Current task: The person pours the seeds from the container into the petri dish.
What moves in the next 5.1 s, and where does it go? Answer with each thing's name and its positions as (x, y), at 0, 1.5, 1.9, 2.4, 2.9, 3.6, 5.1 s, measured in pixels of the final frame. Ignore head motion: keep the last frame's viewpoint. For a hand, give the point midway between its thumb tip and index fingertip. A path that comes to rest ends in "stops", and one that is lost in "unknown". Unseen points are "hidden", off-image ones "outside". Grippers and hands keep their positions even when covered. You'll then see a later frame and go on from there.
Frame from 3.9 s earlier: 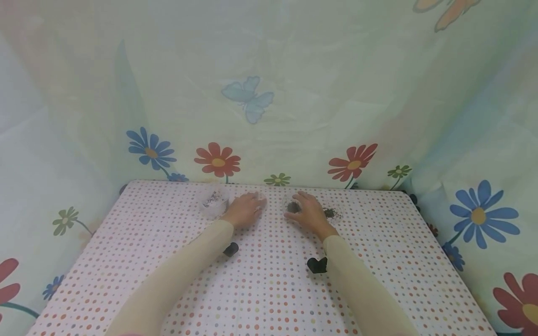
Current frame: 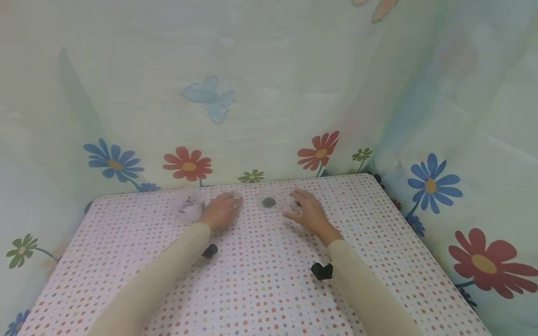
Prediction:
clear petri dish lid: (292, 204) (308, 220) (310, 223) (313, 228) (315, 231) (315, 230) (309, 225)
right hand: (299, 203) (313, 217) (316, 220) (318, 227) (317, 231) (317, 229) (315, 210)

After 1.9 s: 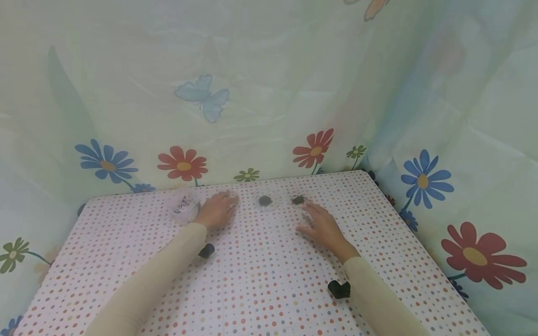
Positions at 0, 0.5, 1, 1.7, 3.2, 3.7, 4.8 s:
right hand: (312, 217) (314, 224) (314, 228) (313, 227) (311, 208) (308, 201) (301, 194)

